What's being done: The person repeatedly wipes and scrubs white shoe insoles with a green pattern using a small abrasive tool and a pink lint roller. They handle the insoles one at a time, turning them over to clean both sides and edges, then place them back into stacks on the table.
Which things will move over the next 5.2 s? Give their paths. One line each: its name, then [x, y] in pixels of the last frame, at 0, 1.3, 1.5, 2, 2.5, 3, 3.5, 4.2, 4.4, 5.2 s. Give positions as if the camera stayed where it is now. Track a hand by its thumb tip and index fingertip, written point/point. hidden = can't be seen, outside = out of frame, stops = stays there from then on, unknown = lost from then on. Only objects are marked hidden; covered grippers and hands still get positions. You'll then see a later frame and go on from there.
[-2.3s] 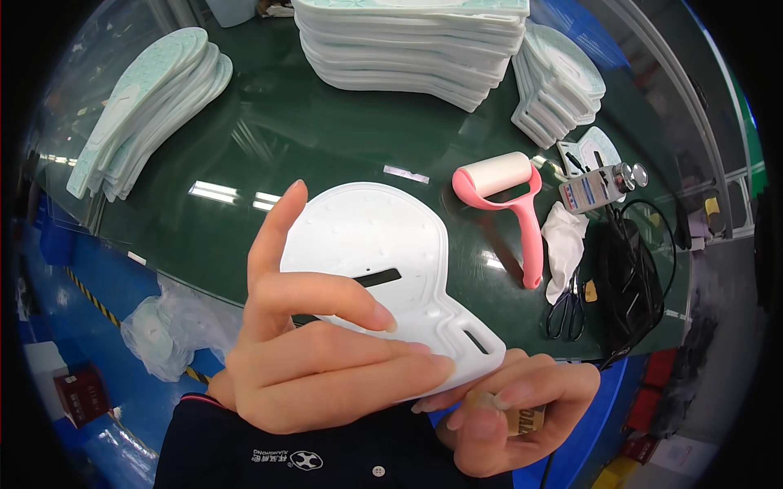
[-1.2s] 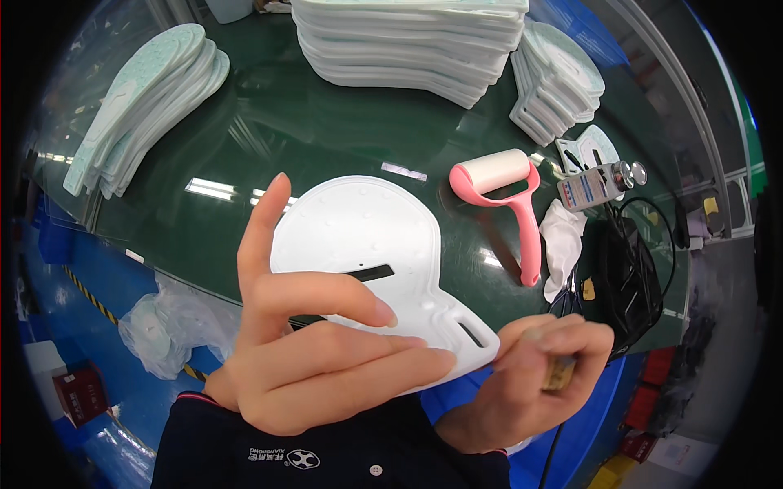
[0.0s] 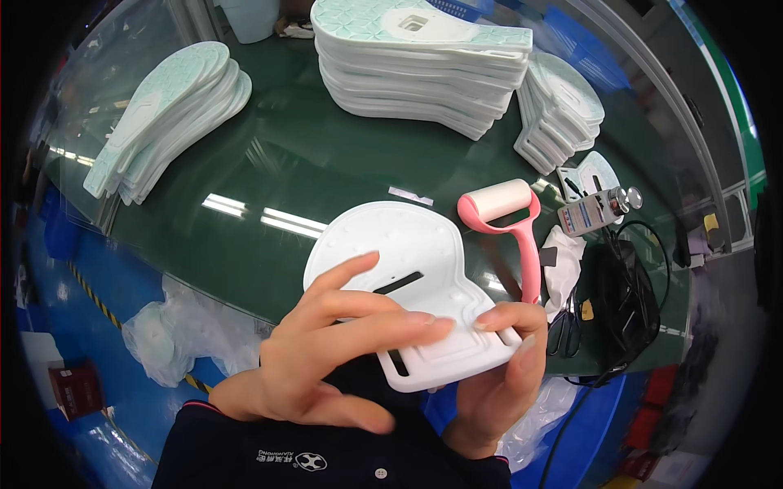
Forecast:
white insole with green pattern: [404, 284] [409, 333] [416, 332] [391, 333] [429, 295] [427, 318] [411, 305] [429, 302] [463, 312] [476, 304]
left hand: [416, 405]/[417, 324] [377, 362]/[379, 359] [371, 372]/[379, 366] [370, 400]/[366, 390] [374, 399]/[294, 188] [391, 383]/[406, 323] [365, 364]/[400, 334] [362, 324]/[338, 290] [367, 341]/[355, 306] [377, 366]/[363, 331]
right hand: [531, 350]/[484, 311] [505, 353]/[518, 269] [429, 394]/[508, 314] [406, 388]/[466, 340] [516, 363]/[578, 305] [473, 333]/[499, 285] [454, 328]/[489, 288] [455, 352]/[502, 272] [474, 369]/[528, 288] [525, 381]/[535, 289]

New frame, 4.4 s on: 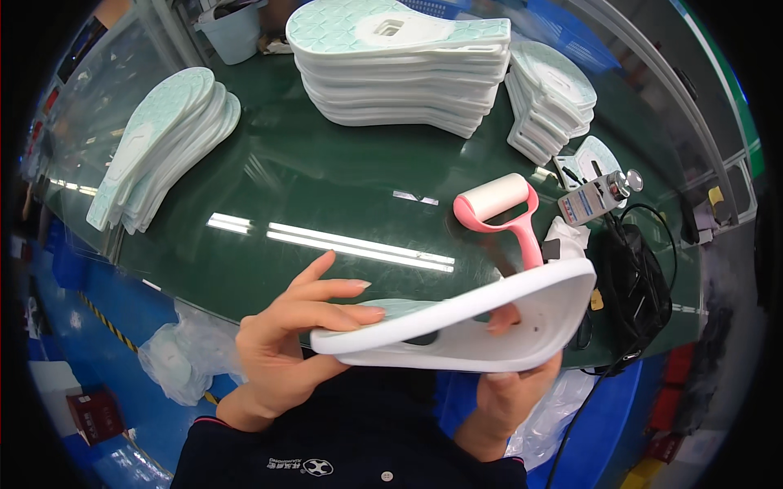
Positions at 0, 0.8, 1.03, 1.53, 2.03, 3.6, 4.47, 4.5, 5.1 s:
white insole with green pattern: [459, 318] [470, 309] [463, 302] [423, 346] [462, 326] [407, 266] [371, 251] [386, 255] [372, 306]
left hand: [366, 353]/[349, 321] [378, 376]/[360, 344] [366, 375]/[343, 335] [378, 335]/[369, 318] [368, 329]/[359, 308] [431, 378]/[448, 348] [316, 280]/[283, 205] [327, 288]/[303, 221] [356, 303]/[352, 253]
right hand: [474, 374]/[527, 286] [523, 386]/[533, 288] [541, 376]/[529, 282] [510, 430]/[495, 333] [518, 393]/[520, 305] [532, 297]/[471, 241] [519, 302]/[546, 244] [502, 313]/[549, 242] [407, 344]/[493, 246]

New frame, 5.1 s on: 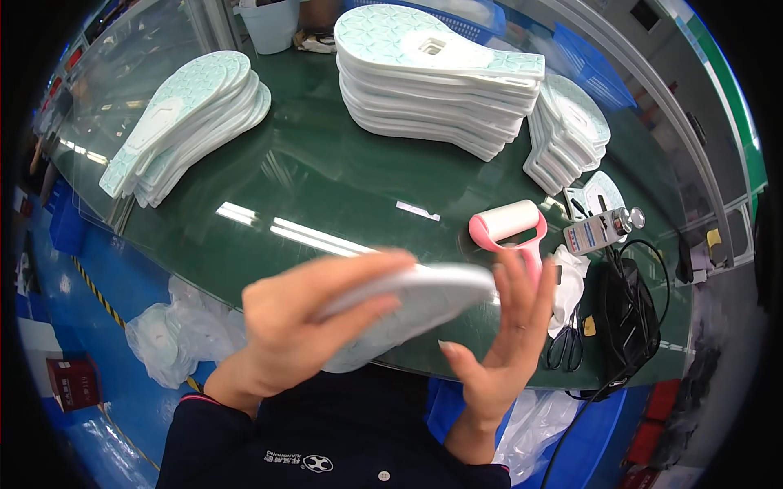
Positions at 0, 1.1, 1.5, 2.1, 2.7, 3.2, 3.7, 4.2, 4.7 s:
white insole with green pattern: [404, 306] [425, 269] [407, 250] [394, 269] [408, 345] [408, 358] [407, 360] [425, 343] [411, 341]
left hand: [386, 302]/[392, 255] [398, 283]/[392, 225] [295, 225]/[261, 176] [396, 316]/[393, 256] [398, 374]/[375, 359] [397, 385]/[362, 355] [388, 394]/[354, 342] [399, 388]/[392, 349] [390, 368]/[388, 373]
right hand: [423, 346]/[511, 264] [482, 292]/[457, 264] [482, 286]/[472, 255] [424, 323]/[435, 289] [453, 388]/[464, 357] [438, 392]/[458, 355] [555, 401]/[580, 365] [439, 409]/[455, 360] [445, 432]/[469, 378]

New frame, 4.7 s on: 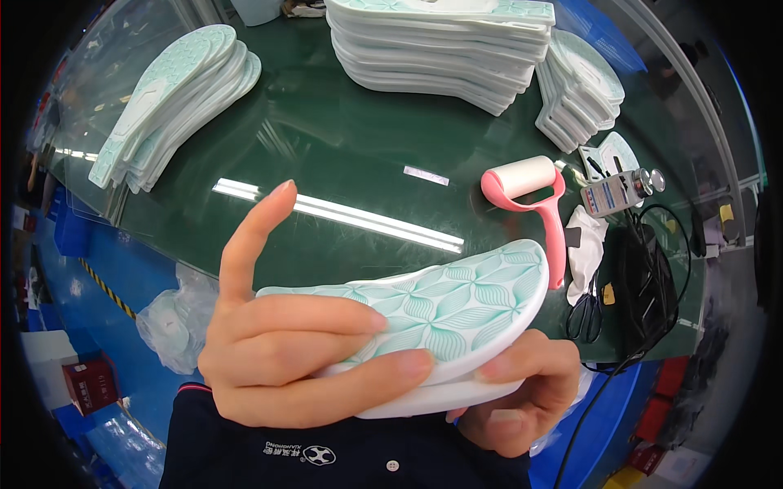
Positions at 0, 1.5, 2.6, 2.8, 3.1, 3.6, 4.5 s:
white insole with green pattern: [416, 318] [415, 310] [427, 305] [411, 303] [443, 289] [451, 267] [438, 299]
left hand: [390, 353]/[387, 360] [411, 366]/[416, 356] [389, 361]/[402, 331] [386, 359]/[411, 353] [399, 319]/[433, 275] [362, 309]/[348, 267] [371, 298]/[370, 287]
right hand: [459, 425]/[488, 363] [488, 352]/[499, 333] [462, 311]/[473, 279] [454, 304]/[461, 276] [481, 320]/[496, 298] [464, 327]/[519, 252] [484, 337]/[575, 243]

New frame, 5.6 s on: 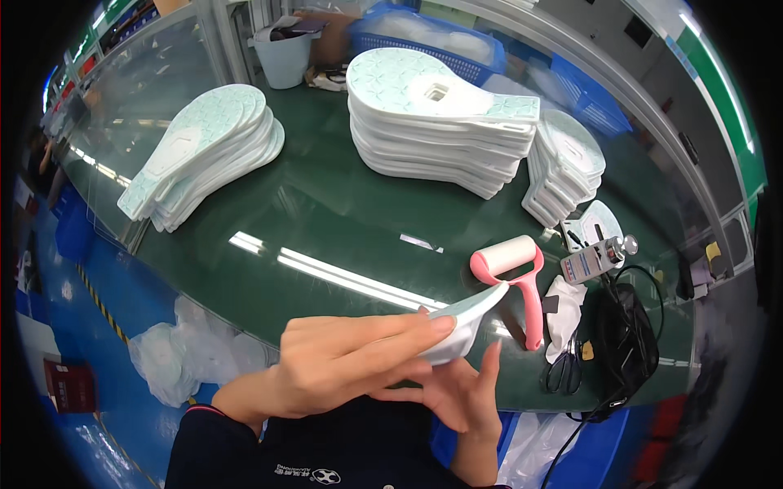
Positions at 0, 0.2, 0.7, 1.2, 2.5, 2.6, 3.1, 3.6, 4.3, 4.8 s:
white insole with green pattern: [455, 328] [422, 317] [434, 82] [440, 89] stops
pink lint roller: [515, 275] [515, 275] [515, 275] [519, 278] [317, 201] [291, 184] [493, 362] [214, 262] [506, 234] [522, 421]
left hand: [425, 379]/[428, 319] [383, 301]/[381, 238] [354, 36]/[355, 34] [341, 268]/[355, 230] [260, 281]/[270, 257] [261, 279]/[270, 254] [242, 259]/[242, 234] [165, 262]/[171, 240] [308, 265]/[319, 246] [366, 295]/[378, 284]
right hand: [503, 336]/[423, 317] [445, 366]/[418, 297] [547, 135]/[578, 118] [523, 298]/[531, 293] [325, 206]/[348, 213] [300, 192]/[319, 196] [503, 370]/[516, 363] [220, 272]/[242, 267] [513, 257]/[517, 265] [520, 439]/[529, 431]

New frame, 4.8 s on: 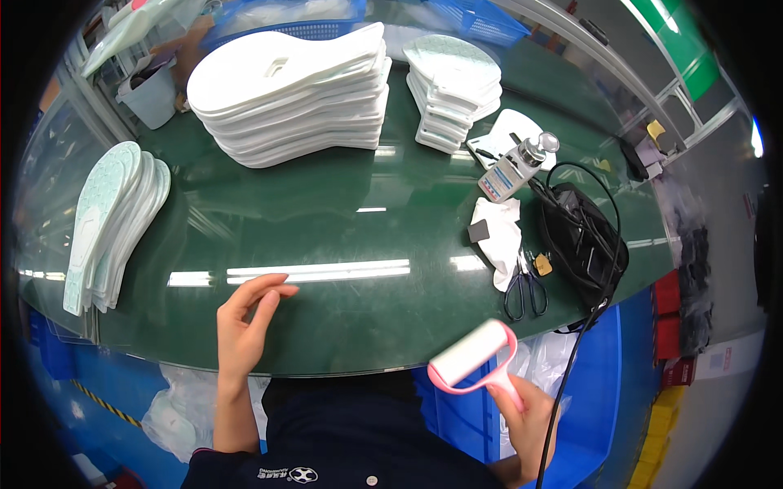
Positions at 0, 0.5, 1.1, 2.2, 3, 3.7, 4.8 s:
white insole with green pattern: [97, 214] [97, 214] [97, 214] [97, 214] [97, 214] [90, 224] [318, 275]
pink lint roller: [483, 368] [391, 323] [461, 259] [446, 191] [432, 193] stops
left hand: [274, 296]/[282, 280] [351, 381]/[348, 345] [358, 394]/[364, 360] [342, 400]/[360, 388] [346, 369]/[345, 345] [123, 197]/[109, 180] [240, 299]/[199, 237]
right hand: [494, 384]/[502, 371] [402, 386]/[430, 329] [479, 275]/[431, 289] [453, 228]/[472, 205] [348, 367]/[347, 360] [331, 373]/[305, 343] [421, 328]/[368, 276]

